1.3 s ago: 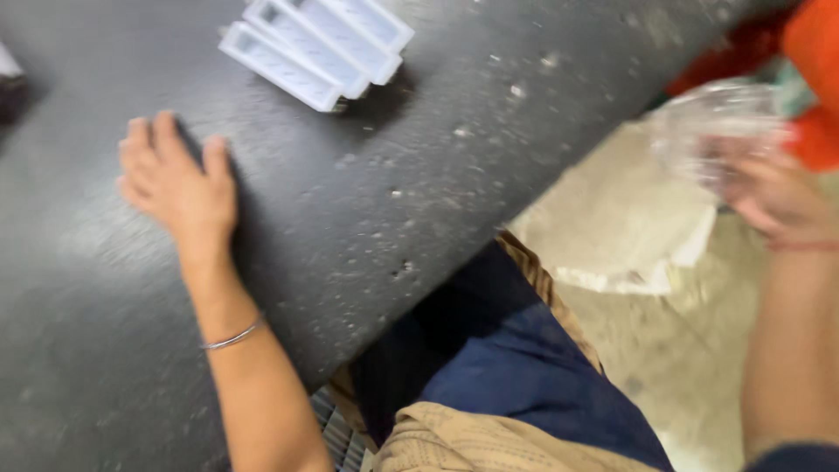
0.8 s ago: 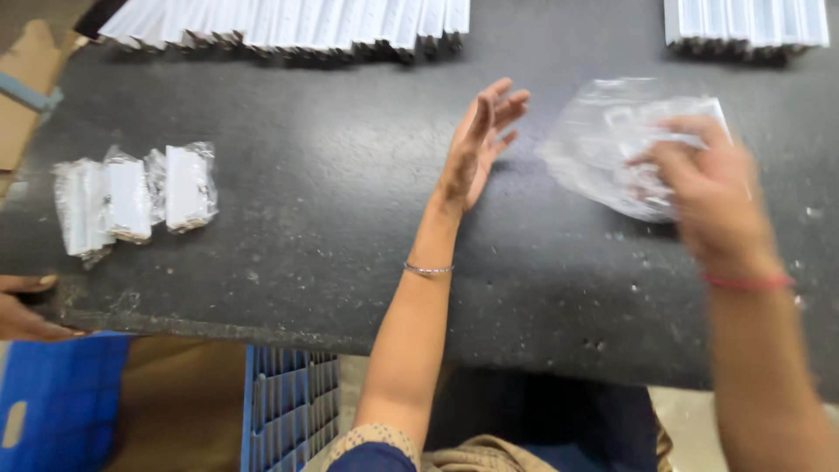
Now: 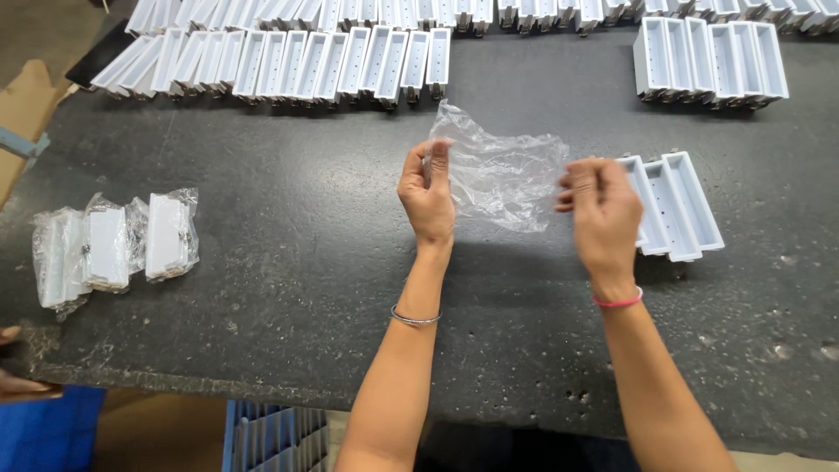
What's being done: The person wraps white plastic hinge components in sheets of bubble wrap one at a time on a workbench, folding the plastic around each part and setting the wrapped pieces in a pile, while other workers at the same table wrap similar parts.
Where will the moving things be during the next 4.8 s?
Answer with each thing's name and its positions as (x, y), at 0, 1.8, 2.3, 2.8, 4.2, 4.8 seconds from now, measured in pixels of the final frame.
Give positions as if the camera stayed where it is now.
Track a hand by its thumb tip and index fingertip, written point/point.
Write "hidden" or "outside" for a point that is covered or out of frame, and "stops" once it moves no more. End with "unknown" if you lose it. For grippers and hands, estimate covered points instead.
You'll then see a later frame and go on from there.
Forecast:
clear plastic bag: (501, 173) hidden hidden (446, 170) (429, 182) (465, 182)
white plastic hinge component: (611, 209) (611, 209) (611, 209) (611, 209) (543, 208) (544, 240)

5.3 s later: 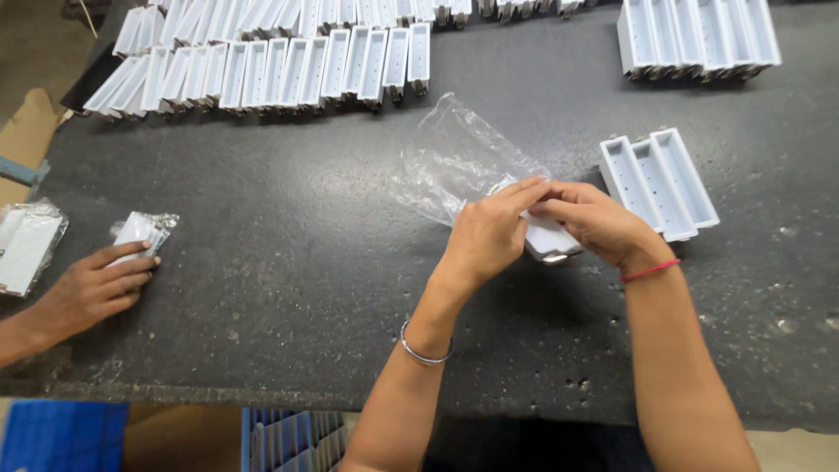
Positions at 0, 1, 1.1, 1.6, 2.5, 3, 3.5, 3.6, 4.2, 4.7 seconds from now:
clear plastic bag: (459, 164) (470, 188) (467, 188) (477, 187) (439, 204) (472, 288) (476, 222) (472, 220) (471, 254) (489, 188)
white plastic hinge component: (540, 228) (465, 192) (461, 195) (486, 175) (446, 196) (468, 289) (474, 222) (476, 223) (501, 255) (509, 209)
left hand: (514, 215)/(542, 182) (526, 213)/(553, 163) (525, 213)/(550, 163) (532, 210)/(547, 159) (520, 196)/(520, 140) (501, 269)/(490, 203) (469, 179)/(472, 173) (462, 176)/(465, 171) (446, 211)/(446, 161) (392, 165)/(399, 151)
right hand: (537, 205)/(519, 198) (521, 224)/(513, 220) (518, 225)/(511, 220) (538, 188)/(542, 180) (505, 232)/(498, 211) (518, 273)/(498, 253) (499, 203)/(484, 180) (491, 208)/(477, 185) (488, 225)/(473, 216) (520, 181)/(503, 173)

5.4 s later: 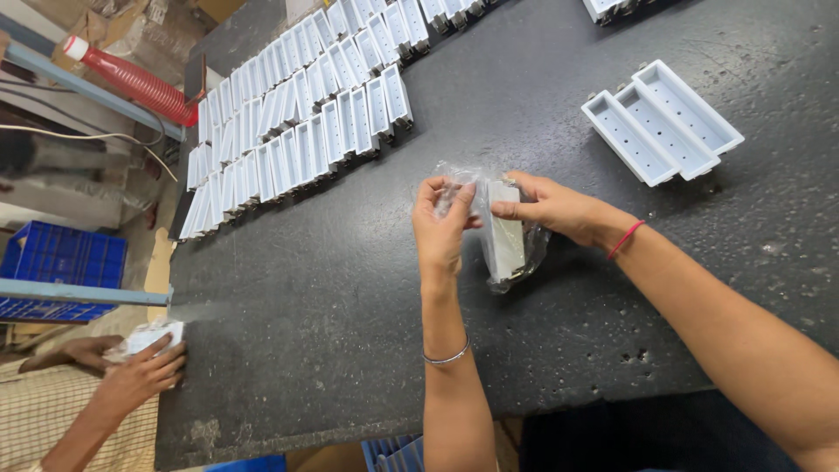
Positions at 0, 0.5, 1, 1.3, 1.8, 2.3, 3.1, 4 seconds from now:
clear plastic bag: (498, 223) (509, 219) (502, 218) (482, 200) (493, 192) (502, 192) (513, 194) (511, 198)
white plastic hinge component: (505, 229) (512, 221) (505, 226) (483, 206) (487, 205) (493, 201) (506, 201) (509, 202)
left hand: (470, 187)/(458, 180) (488, 196)/(487, 175) (496, 191)/(485, 168) (484, 192)/(457, 171) (492, 191)/(476, 171) (498, 194)/(493, 174) (496, 199)/(510, 167) (501, 201)/(500, 170)
right hand: (495, 206)/(484, 198) (504, 197)/(490, 187) (503, 209)/(487, 190) (501, 200)/(499, 149) (540, 141)/(527, 133) (517, 181)/(505, 169) (517, 165)/(510, 155) (521, 175)/(506, 170)

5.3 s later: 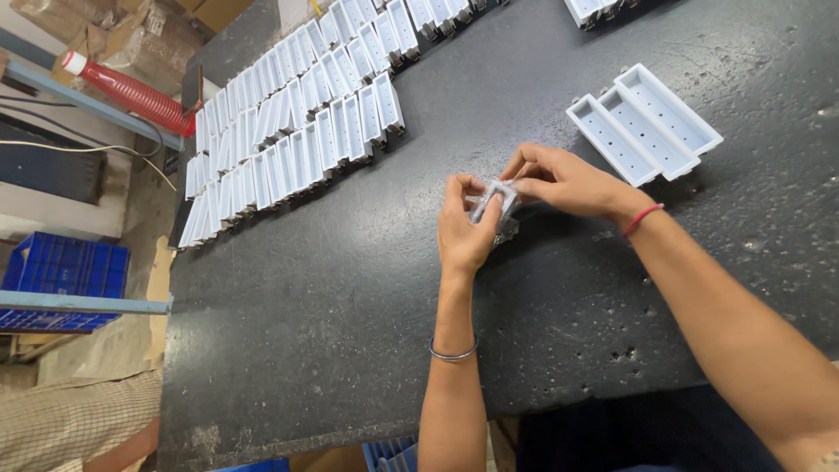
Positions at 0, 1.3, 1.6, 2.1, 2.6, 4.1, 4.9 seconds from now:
clear plastic bag: (497, 207) (493, 201) (356, 332) (270, 327) hidden (215, 339) hidden
white plastic hinge component: (496, 207) (493, 201) (356, 332) (270, 327) hidden (215, 339) hidden
clear plastic bag: hidden hidden hidden hidden hidden (505, 158) (493, 195)
left hand: (498, 197)/(479, 188) (488, 191)/(476, 178) (385, 253)/(373, 240) (275, 312)/(260, 296) unknown
right hand: (515, 184)/(509, 180) (518, 175)/(513, 164) (512, 185)/(508, 175) (718, 236)/(704, 223) outside (549, 112)/(549, 96) (536, 173)/(510, 164)

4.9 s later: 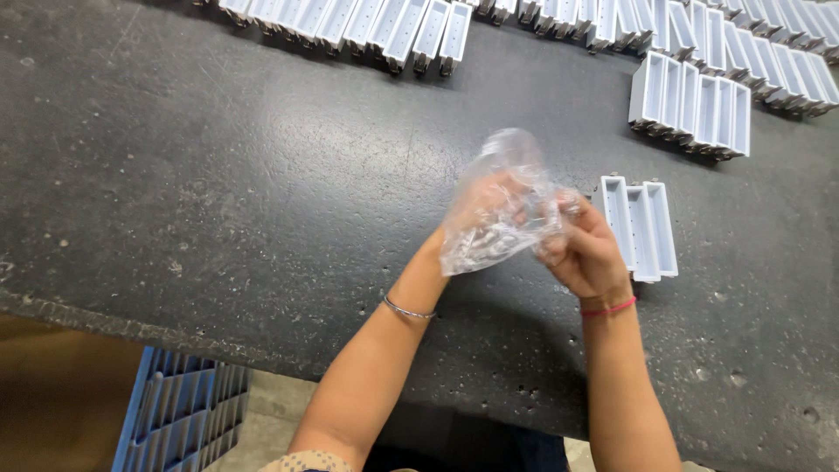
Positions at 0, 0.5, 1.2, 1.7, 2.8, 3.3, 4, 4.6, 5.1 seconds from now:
clear plastic bag: (501, 203) (601, 216) (494, 199) (452, 184) (456, 163) (476, 165) (502, 168) (511, 190) (475, 275)
white plastic hinge component: (616, 223) (616, 223) (616, 223) (616, 223) (529, 235) (489, 168) (504, 168) (494, 184) (480, 278)
left hand: (518, 182)/(532, 186) (571, 271)/(564, 283) (450, 155)/(441, 155) (394, 143)/(388, 141) (511, 186)/(511, 168) (526, 203)/(532, 175) (541, 221)/(542, 202) (529, 223)/(529, 165) (508, 252)/(493, 225)
right hand: (566, 216)/(547, 192) (580, 198)/(595, 169) (475, 251)/(503, 187) (486, 242)/(503, 196) (528, 224)/(517, 217) (517, 215)/(511, 202) (522, 229)/(512, 206) (513, 232)/(503, 211) (500, 227)/(511, 195)

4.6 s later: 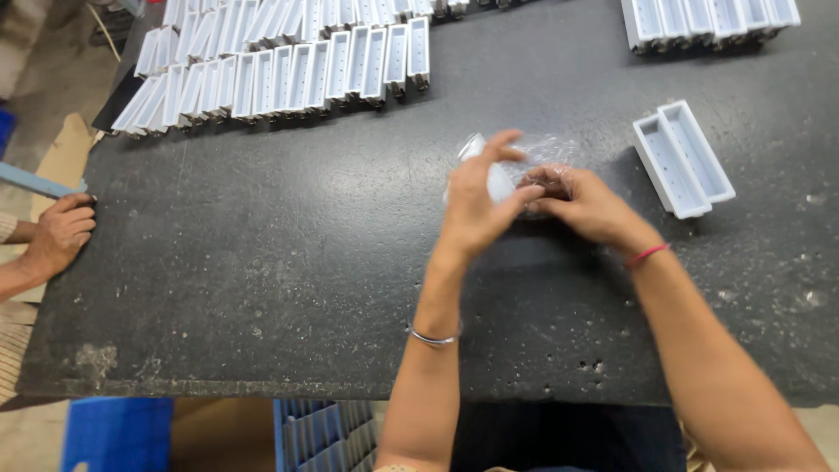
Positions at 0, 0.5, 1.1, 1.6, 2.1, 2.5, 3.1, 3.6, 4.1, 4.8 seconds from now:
clear plastic bag: (514, 168) (511, 260) (503, 185) (521, 142) (503, 180) (516, 177) (518, 192) (516, 200) (510, 183) (511, 176)
white plastic hinge component: (488, 170) (510, 262) (511, 196) (534, 170) (525, 200) (524, 193) (517, 213) (517, 216) (509, 202) (512, 189)
left hand: (537, 194)/(515, 140) (534, 228)/(516, 206) (491, 154)/(489, 149) (479, 172)/(458, 132) (403, 141)/(398, 136) (514, 176)/(506, 166) (509, 181)/(497, 155) (520, 180)/(491, 146) (519, 173)/(506, 150) (512, 175)/(499, 155)
right hand: (536, 206)/(520, 189) (518, 207)/(518, 172) (524, 181)/(511, 161) (548, 165)/(543, 142) (531, 191)/(527, 164) (538, 183)/(529, 158) (525, 200)/(517, 169) (526, 208)/(514, 170) (537, 192)/(537, 146) (604, 130)/(594, 128)

